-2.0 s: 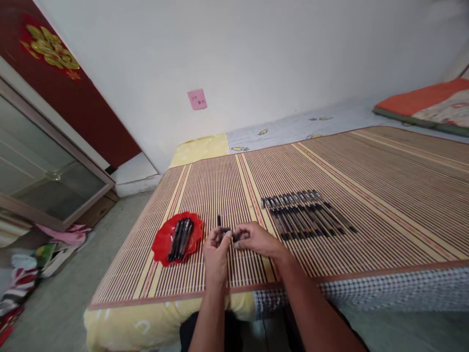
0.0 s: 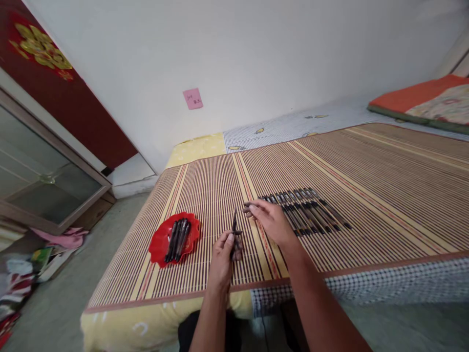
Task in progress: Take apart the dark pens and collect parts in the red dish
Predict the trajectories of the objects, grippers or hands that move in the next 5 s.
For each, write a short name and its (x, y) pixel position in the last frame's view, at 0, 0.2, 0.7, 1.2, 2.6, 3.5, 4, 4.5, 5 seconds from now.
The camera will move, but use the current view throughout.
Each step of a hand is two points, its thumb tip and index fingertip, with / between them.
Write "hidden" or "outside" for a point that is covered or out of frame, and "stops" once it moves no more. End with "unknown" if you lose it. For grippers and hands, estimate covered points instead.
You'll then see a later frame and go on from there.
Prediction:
left hand: (235, 234)/(239, 235) (234, 234)/(237, 234) (228, 234)/(225, 232) (226, 233)/(225, 231) (235, 235)/(234, 234) (236, 236)/(233, 234) (238, 235)/(240, 236) (238, 235)/(237, 238) (238, 235)/(236, 236)
right hand: (249, 207)/(243, 206) (251, 207)/(247, 208) (240, 223)/(235, 219) (245, 220)/(249, 210) (240, 213)/(234, 212) (245, 206)/(239, 214) (241, 213)/(235, 214) stops

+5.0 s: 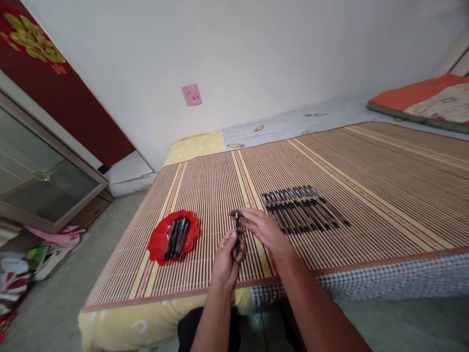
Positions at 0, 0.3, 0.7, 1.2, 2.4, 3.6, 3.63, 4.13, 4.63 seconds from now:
dark pen: (237, 237) (239, 237) (238, 238) (239, 238) (224, 236) (235, 231) (235, 231) (237, 230) (241, 231)
clear and black pen cap: hidden hidden hidden (265, 200) (242, 221) (245, 209) (245, 209) (247, 213) (245, 217)
left hand: (238, 232)/(235, 234) (240, 233)/(239, 235) (240, 233)/(238, 235) (241, 234)/(239, 236) (225, 230)/(227, 230) (239, 233)/(236, 232) stops
right hand: (241, 212)/(237, 211) (238, 216)/(234, 215) (242, 208)/(239, 212) (239, 216)/(236, 215) (241, 224)/(237, 220) (248, 207)/(245, 207) (248, 208)/(245, 207) (250, 210)/(247, 209) (245, 212)/(242, 209)

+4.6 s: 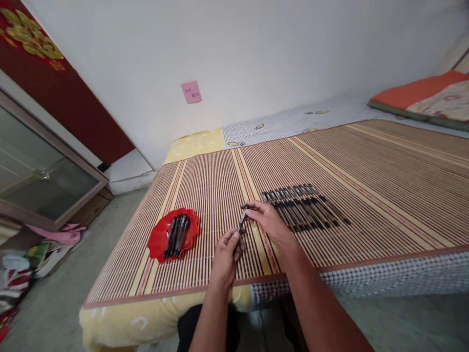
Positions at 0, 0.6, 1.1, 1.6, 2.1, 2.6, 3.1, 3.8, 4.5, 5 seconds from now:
dark pen: (240, 229) (237, 232) (235, 236) (173, 224) (173, 225) (173, 225) hidden hidden hidden hidden
dark pen: (276, 220) (276, 220) (276, 220) (276, 220) (276, 220) (276, 220) (276, 220) (276, 220) (272, 210) (264, 211)
clear and black pen cap: (245, 215) (239, 217) (236, 223) (173, 214) hidden hidden hidden hidden hidden hidden
left hand: (241, 231)/(243, 233) (238, 231)/(241, 237) (238, 231)/(237, 242) (171, 232)/(173, 233) (175, 228)/(176, 232) (176, 230)/(175, 230) (181, 221)/(186, 223) (226, 226)/(224, 231) stops
right hand: (245, 210)/(242, 207) (239, 208)/(230, 207) (237, 211)/(231, 207) (234, 212)/(230, 213) (233, 213)/(229, 215) (232, 215)/(230, 219) (231, 218)/(227, 217) (236, 218)/(233, 215) (277, 210)/(273, 212) (273, 213)/(270, 218)

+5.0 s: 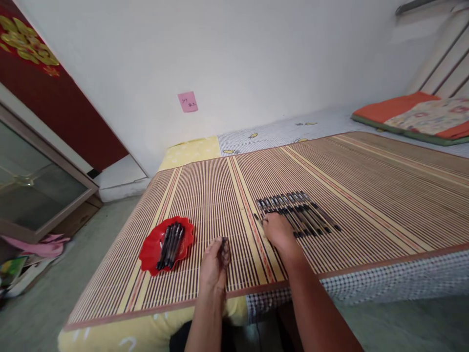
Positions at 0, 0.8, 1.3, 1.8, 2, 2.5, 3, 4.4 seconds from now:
dark pen: (259, 219) (248, 225) (237, 230) (229, 229) (227, 229) (216, 233) (218, 233) (236, 232)
thin pen refill: hidden hidden hidden (226, 222) (225, 222) (231, 222) (237, 221) (254, 208)
left hand: (224, 237)/(222, 242) (225, 238)/(223, 243) (225, 237)/(223, 243) (236, 239)/(233, 232) (235, 238)/(233, 232) (231, 239)/(226, 243) (236, 238)/(232, 244) (235, 237)/(242, 241)
right hand: (268, 221)/(266, 226) (250, 231)/(252, 230) (238, 237)/(239, 237) (228, 231)/(229, 232) (227, 232)/(230, 233) (227, 228)/(231, 226) (237, 213)/(235, 219) (270, 196)/(271, 198)

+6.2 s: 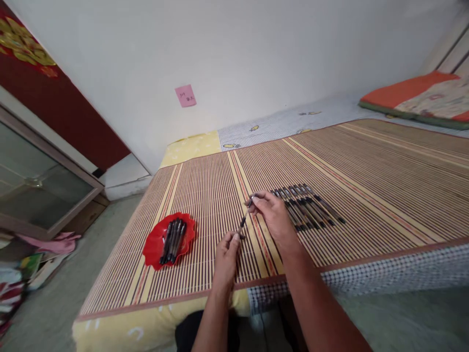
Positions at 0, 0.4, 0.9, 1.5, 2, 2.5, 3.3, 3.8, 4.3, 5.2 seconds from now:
right hand: (252, 198)/(251, 199) (243, 207)/(239, 205) (242, 208)/(237, 205) (240, 207)/(233, 207) (242, 204)/(234, 209) (237, 215)/(234, 212) (242, 213)/(242, 209) (245, 214)/(254, 208) (250, 215)/(250, 211) (238, 212)/(234, 208)

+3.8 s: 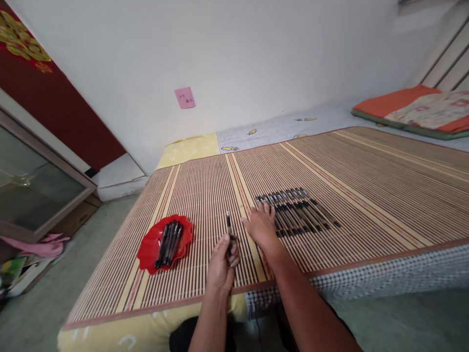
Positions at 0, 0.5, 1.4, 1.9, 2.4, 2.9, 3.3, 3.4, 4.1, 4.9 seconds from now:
clear and black pen cap: hidden hidden hidden hidden hidden hidden hidden hidden (262, 201) (239, 221)
left hand: (230, 235)/(234, 240) (230, 235)/(234, 240) (234, 235)/(236, 241) (236, 235)/(238, 243) (236, 235)/(238, 243) (237, 235)/(238, 243) (238, 236)/(239, 243) (238, 235)/(238, 243) (233, 235)/(233, 242) (228, 236)/(225, 231)
right hand: (243, 217)/(251, 210) (248, 218)/(247, 213) (236, 214)/(233, 211) (242, 205)/(237, 210) (236, 215)/(233, 213) (240, 211)/(235, 210) (240, 209)/(237, 212) (243, 207)/(236, 210) (240, 209)/(237, 214) (239, 228)/(234, 222)

